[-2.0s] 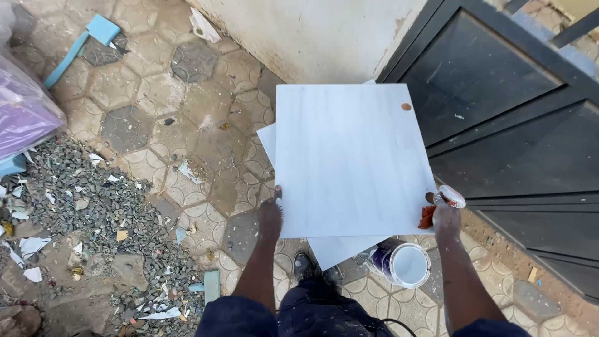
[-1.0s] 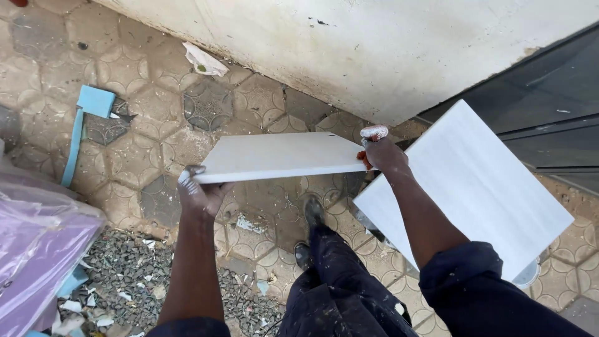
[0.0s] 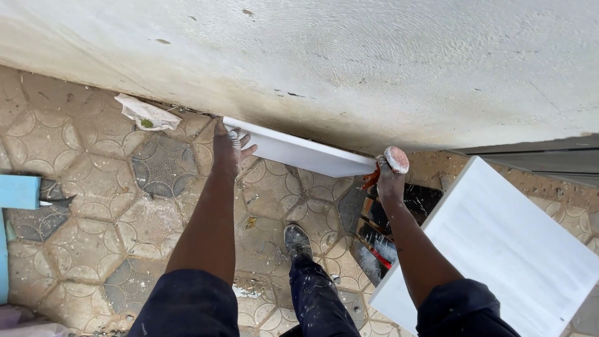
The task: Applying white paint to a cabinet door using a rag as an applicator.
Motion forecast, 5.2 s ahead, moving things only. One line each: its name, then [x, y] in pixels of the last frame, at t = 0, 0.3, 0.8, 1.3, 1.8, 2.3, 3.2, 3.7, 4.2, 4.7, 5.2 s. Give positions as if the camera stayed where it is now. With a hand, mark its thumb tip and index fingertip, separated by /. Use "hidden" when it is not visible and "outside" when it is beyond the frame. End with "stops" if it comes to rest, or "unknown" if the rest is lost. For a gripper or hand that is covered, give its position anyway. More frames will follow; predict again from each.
white cabinet door: [301, 153] [300, 135] stops
paint-soaked orange rag: [387, 167] [393, 183] outside outside outside outside [401, 266] [408, 263] [435, 265] [411, 235] [427, 248]
left hand: [235, 127]/[217, 119] [279, 180]/[284, 178] outside outside outside outside [411, 266]/[405, 246] [410, 263]/[413, 245] [433, 254]/[447, 263] [413, 234]/[409, 216] [426, 252]/[425, 228]
right hand: [382, 155]/[383, 159] [380, 171]/[379, 186] outside outside outside outside outside [453, 291]/[470, 273] [437, 254]/[444, 231] [464, 208]/[481, 197] outside

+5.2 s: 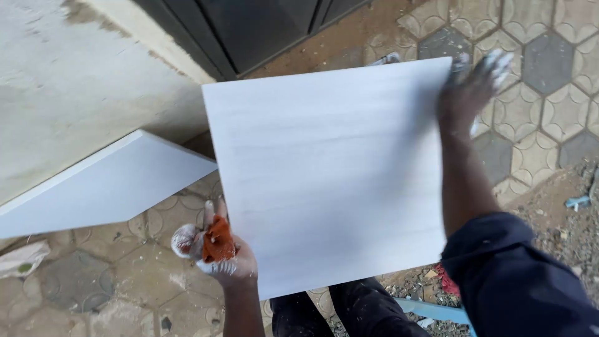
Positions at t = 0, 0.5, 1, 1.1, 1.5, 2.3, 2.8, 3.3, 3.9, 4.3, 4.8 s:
paint-soaked orange rag: [208, 241] [174, 271] [205, 277] [209, 268] [206, 279] [204, 236] [201, 242] [176, 251] [187, 238] [219, 257] [237, 288]
left hand: [196, 254]/[200, 216] [166, 268]/[166, 237] [193, 269]/[212, 233] [197, 268]/[214, 233] [196, 281]/[220, 239] [194, 236]/[203, 211] [190, 239]/[199, 207] [156, 267]/[169, 218] [174, 241]/[179, 214] [209, 259]/[215, 232] [225, 283]/[228, 261]
right hand: [447, 63]/[479, 50] outside/[247, 325] outside/[265, 323] [298, 306]/[300, 271] [336, 251]/[353, 246] [273, 201]/[284, 169] [386, 52]/[417, 31] [267, 294]/[245, 291] [283, 302]/[286, 271] outside/[287, 319] [292, 335]/[291, 300]

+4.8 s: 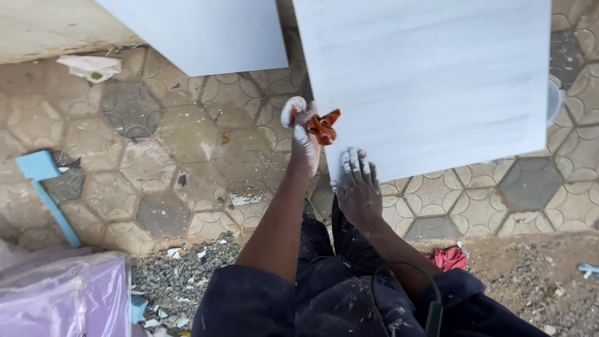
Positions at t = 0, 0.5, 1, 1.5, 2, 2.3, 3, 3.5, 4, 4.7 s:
paint-soaked orange rag: [314, 123] [341, 192] [335, 284] outside outside [466, 334] [370, 154] [433, 54] [431, 51] [428, 46]
dark folded sandpaper: hidden hidden hidden hidden outside [472, 322] [453, 166] [391, 130] [444, 121] [441, 136]
left hand: [310, 110]/[316, 99] [345, 184]/[350, 169] [348, 289]/[355, 267] outside/[438, 335] outside outside/[486, 331] [383, 147]/[385, 140] [446, 42]/[434, 73] unknown
right hand: [330, 189]/[343, 162] [381, 255]/[381, 242] [404, 315]/[403, 286] [409, 317]/[403, 304] outside [490, 330]/[488, 330] [486, 185]/[496, 179] [365, 130]/[377, 112] [425, 108]/[441, 109] [412, 129]/[411, 127]

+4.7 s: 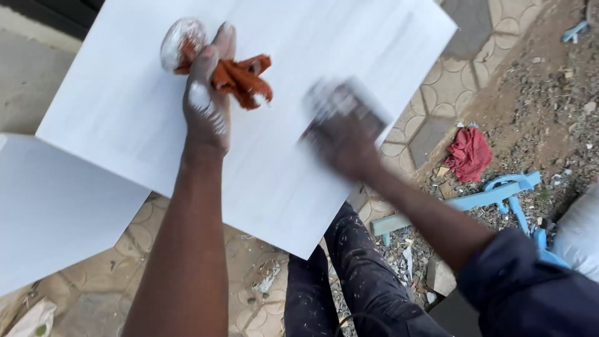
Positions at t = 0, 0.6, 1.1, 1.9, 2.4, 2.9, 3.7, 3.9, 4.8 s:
paint-soaked orange rag: [223, 70] [222, 78] [248, 101] [239, 89] [199, 76] [215, 78] [36, 192] [20, 202] [21, 234]
dark folded sandpaper: [346, 117] [339, 131] [369, 138] [282, 208] [267, 230] [281, 238] [251, 106] [201, 209] outside
left hand: [206, 53]/[229, 25] [209, 59]/[221, 25] [222, 85]/[229, 94] [215, 65]/[218, 49] [181, 65]/[205, 27] [201, 70]/[212, 36] [4, 191]/[23, 166] outside/[31, 161] outside/[21, 183]
right hand: [313, 140]/[312, 135] [333, 185]/[329, 121] [351, 167]/[343, 129] [288, 221]/[273, 203] [281, 247]/[264, 224] [284, 254]/[264, 233] [232, 141]/[215, 118] [195, 247]/[158, 220] outside

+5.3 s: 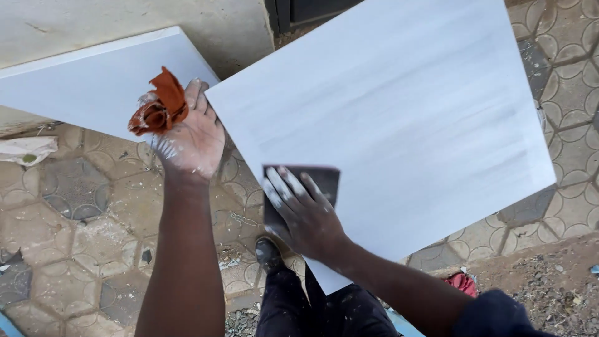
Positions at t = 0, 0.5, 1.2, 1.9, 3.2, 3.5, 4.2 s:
paint-soaked orange rag: [159, 107] [163, 224] outside outside outside outside outside
dark folded sandpaper: [299, 198] [308, 263] outside hidden hidden hidden outside
left hand: [145, 103]/[186, 93] [142, 229]/[194, 187] outside outside outside outside outside
right hand: [264, 225]/[263, 186] [283, 280]/[277, 244] outside outside outside outside outside

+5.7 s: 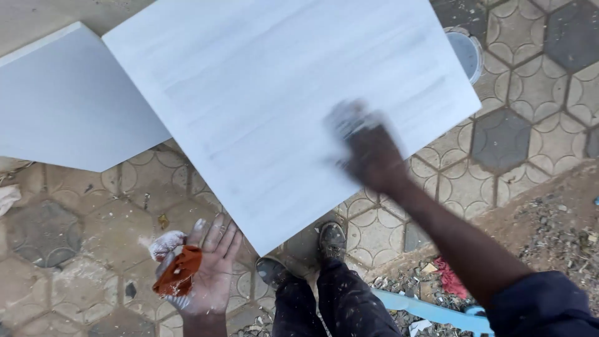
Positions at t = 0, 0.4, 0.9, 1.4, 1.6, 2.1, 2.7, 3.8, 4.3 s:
white cabinet door: [290, 89] [290, 89] [290, 89] [290, 89] [290, 89] [290, 89] [290, 89] [356, 126] [294, 72]
paint-soaked orange rag: [176, 265] [102, 197] [33, 90] [32, 74] [13, 67] [16, 64] [37, 85] [83, 283] [142, 173]
left hand: [160, 271]/[201, 219] [82, 190]/[117, 149] [6, 84]/[75, 65] [4, 48]/[83, 50] outside/[79, 45] outside/[77, 41] [5, 64]/[80, 47] [41, 302]/[89, 224] [142, 174]/[144, 155]
right hand: [331, 163]/[331, 123] [270, 162]/[275, 127] [344, 33]/[355, 14] outside [133, 85]/[136, 36] outside [218, 72]/[208, 34] [588, 13]/outside [411, 14]/[416, 5]

